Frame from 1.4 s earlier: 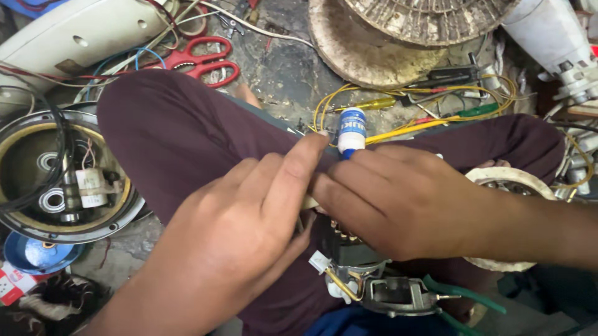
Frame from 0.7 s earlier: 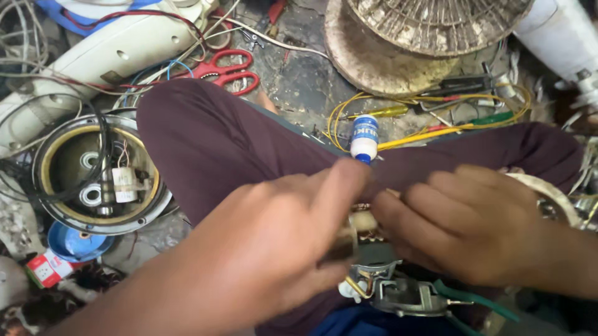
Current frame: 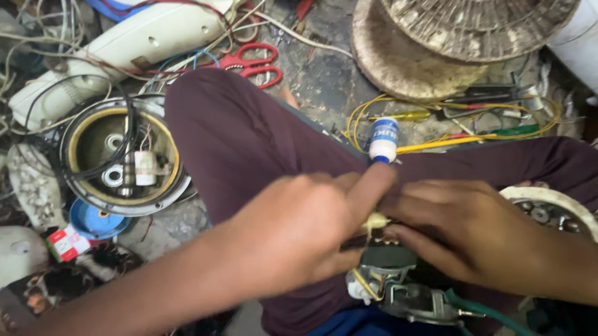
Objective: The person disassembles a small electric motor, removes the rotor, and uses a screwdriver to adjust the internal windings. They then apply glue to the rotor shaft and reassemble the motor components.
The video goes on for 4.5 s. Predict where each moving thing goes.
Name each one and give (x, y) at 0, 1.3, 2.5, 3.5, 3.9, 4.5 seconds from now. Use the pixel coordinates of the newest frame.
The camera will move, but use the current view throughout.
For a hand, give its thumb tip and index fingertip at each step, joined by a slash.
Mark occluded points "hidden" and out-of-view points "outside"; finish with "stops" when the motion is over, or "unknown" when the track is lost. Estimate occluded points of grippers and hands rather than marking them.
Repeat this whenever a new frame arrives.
motor rotor with steel shaft: (360, 231) (319, 217) (279, 196) (317, 293) (316, 252) (316, 252)
small silver spacer washer: hidden hidden (388, 188) (393, 184) (383, 209) (387, 197)
small dark thin washer: hidden hidden (386, 196) (391, 191) (376, 215) (358, 192)
left hand: (366, 249)/(380, 182) (307, 222)/(333, 191) (308, 205)/(286, 184) (332, 307)/(314, 281) (356, 239)/(349, 217) (357, 199)/(347, 185)
right hand: (400, 240)/(382, 212) (437, 250)/(426, 229) (403, 188)/(379, 186) (398, 188)/(383, 181) (394, 209)/(396, 197) (394, 198)/(387, 174)

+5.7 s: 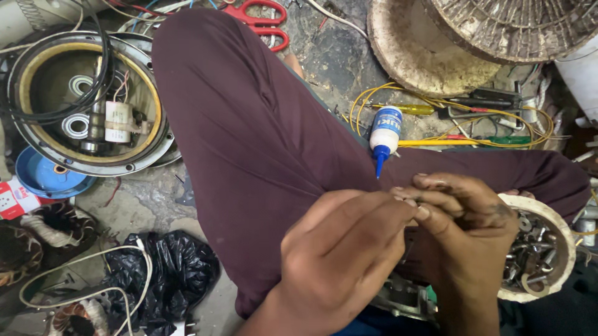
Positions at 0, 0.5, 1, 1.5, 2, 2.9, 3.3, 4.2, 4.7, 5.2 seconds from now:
motor rotor with steel shaft: (294, 305) (294, 305) (294, 305) (294, 305) (294, 305) (294, 305) (294, 305) (294, 305) (297, 299) (271, 280)
small silver spacer washer: hidden hidden hidden hidden (420, 197) hidden hidden (421, 180) stops
small dark thin washer: hidden hidden hidden (418, 215) (408, 208) (394, 198) (359, 188) (379, 215) (379, 203) (371, 191)
left hand: (399, 222)/(405, 201) (394, 223)/(405, 203) (403, 224)/(410, 205) (412, 222)/(404, 201) (415, 217)/(416, 202) (387, 200)/(391, 180) (355, 199)/(354, 183) (364, 223)/(369, 215) (322, 316)/(280, 272) (283, 310)/(271, 271)
right hand: (419, 206)/(432, 181) (420, 208)/(434, 183) (422, 214)/(435, 207) (425, 217)/(453, 200) (432, 210)/(466, 186) (410, 206)/(443, 171) (429, 188)/(439, 162) (388, 222)/(389, 202) (389, 203)/(389, 198) (384, 199)/(391, 192)

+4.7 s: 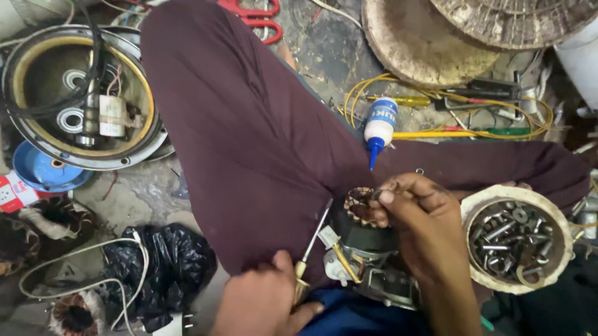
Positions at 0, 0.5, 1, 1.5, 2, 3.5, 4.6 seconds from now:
motor rotor with steel shaft: (295, 289) (269, 270) (308, 243) (311, 246) (309, 241) (306, 238) (310, 246)
small dark thin washer: (377, 194) (368, 181) (429, 164) (426, 174) (425, 178) (424, 186) hidden
left hand: (320, 307)/(279, 264) (281, 300)/(269, 262) (331, 266)/(319, 220) (328, 267)/(320, 216) (326, 265)/(318, 214) (329, 258)/(321, 203) (330, 264)/(326, 208)
right hand: (386, 194)/(386, 189) (381, 189)/(387, 182) (437, 165)/(434, 153) (434, 172)/(432, 161) (439, 190)/(437, 170) (427, 193)/(430, 174) (410, 234)/(393, 197)

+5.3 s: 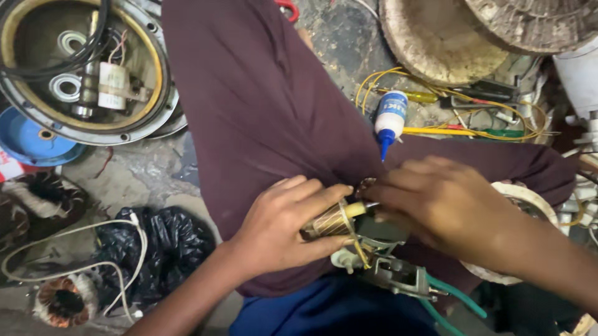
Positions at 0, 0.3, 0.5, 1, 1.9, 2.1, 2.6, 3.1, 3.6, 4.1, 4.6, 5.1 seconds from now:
motor rotor with steel shaft: (329, 221) (329, 219) (332, 215) (365, 205) (478, 167) (491, 186) (528, 266) (462, 269) (437, 254) (434, 256) (467, 269) (458, 253)
motor stator with copper windings and gearbox: (376, 230) (376, 230) (376, 230) (376, 230) (397, 226) (402, 227) (415, 241) (415, 255) (409, 249) (406, 249) (408, 247) (408, 241)
left hand: (343, 243)/(344, 187) (345, 238)/(344, 184) (351, 235)/(347, 179) (393, 230)/(368, 171) (401, 246)/(368, 201) (396, 258)/(372, 199) (399, 281)/(400, 200) (393, 286)/(407, 210) (394, 286)/(403, 207) (389, 286)/(402, 210) (387, 285)/(402, 208) (390, 280)/(402, 204)
right hand: (389, 223)/(378, 197) (388, 225)/(369, 206) (393, 222)/(371, 188) (460, 197)/(449, 165) outside/(548, 149) outside/(553, 185) (594, 264)/(554, 265) (580, 267)/(546, 266) (560, 269)/(532, 268) (556, 266)/(533, 268) (558, 274)/(540, 279) (574, 276)/(543, 280)

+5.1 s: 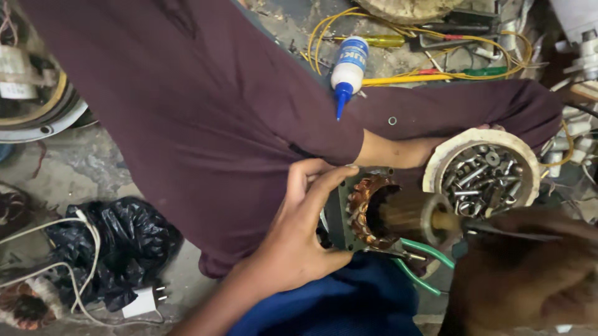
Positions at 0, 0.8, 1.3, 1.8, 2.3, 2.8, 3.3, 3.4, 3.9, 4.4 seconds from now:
motor rotor with steel shaft: (419, 217) (402, 212) (507, 234) (495, 224) (470, 185) (389, 165) (411, 158) (443, 147) (440, 153) (300, 112)
motor stator with copper windings and gearbox: (360, 211) (355, 211) (355, 216) (348, 209) (305, 178) outside (236, 211) (309, 245) (321, 249) (312, 261)
left hand: (348, 253)/(351, 169) (343, 248)/(348, 168) (341, 250)/(341, 176) (346, 247)/(334, 169) (292, 178)/(297, 136) (78, 170)/(68, 71) (253, 296)/(212, 131) (310, 318)/(312, 192) (292, 294)/(317, 204) (279, 306)/(306, 220)
right hand: (544, 231)/(513, 236) (543, 236)/(492, 217) (563, 240)/(518, 226) (549, 232)/(514, 220) (530, 172)/(514, 167) (425, 104)/(410, 122) (504, 122)/(473, 135) (532, 137)/(505, 147) (521, 148)/(494, 155) (383, 96)/(353, 100)

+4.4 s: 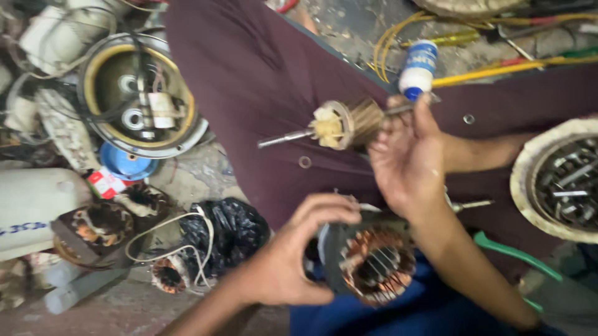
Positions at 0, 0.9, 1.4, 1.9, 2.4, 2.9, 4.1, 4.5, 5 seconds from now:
thin brown washer: (305, 161) (276, 121) (275, 128) (277, 135) (270, 130) (275, 123) (275, 116) (296, 126) (297, 122)
left hand: (333, 294)/(355, 218) (262, 134)/(268, 120) (256, 137)/(263, 126) (266, 140)/(266, 130) (261, 136)/(253, 115) (268, 132)/(265, 113) (274, 125)/(268, 112) (296, 129)/(290, 114) (302, 124)/(299, 113)
right hand: (437, 100)/(404, 107) (429, 106)/(400, 114) stops

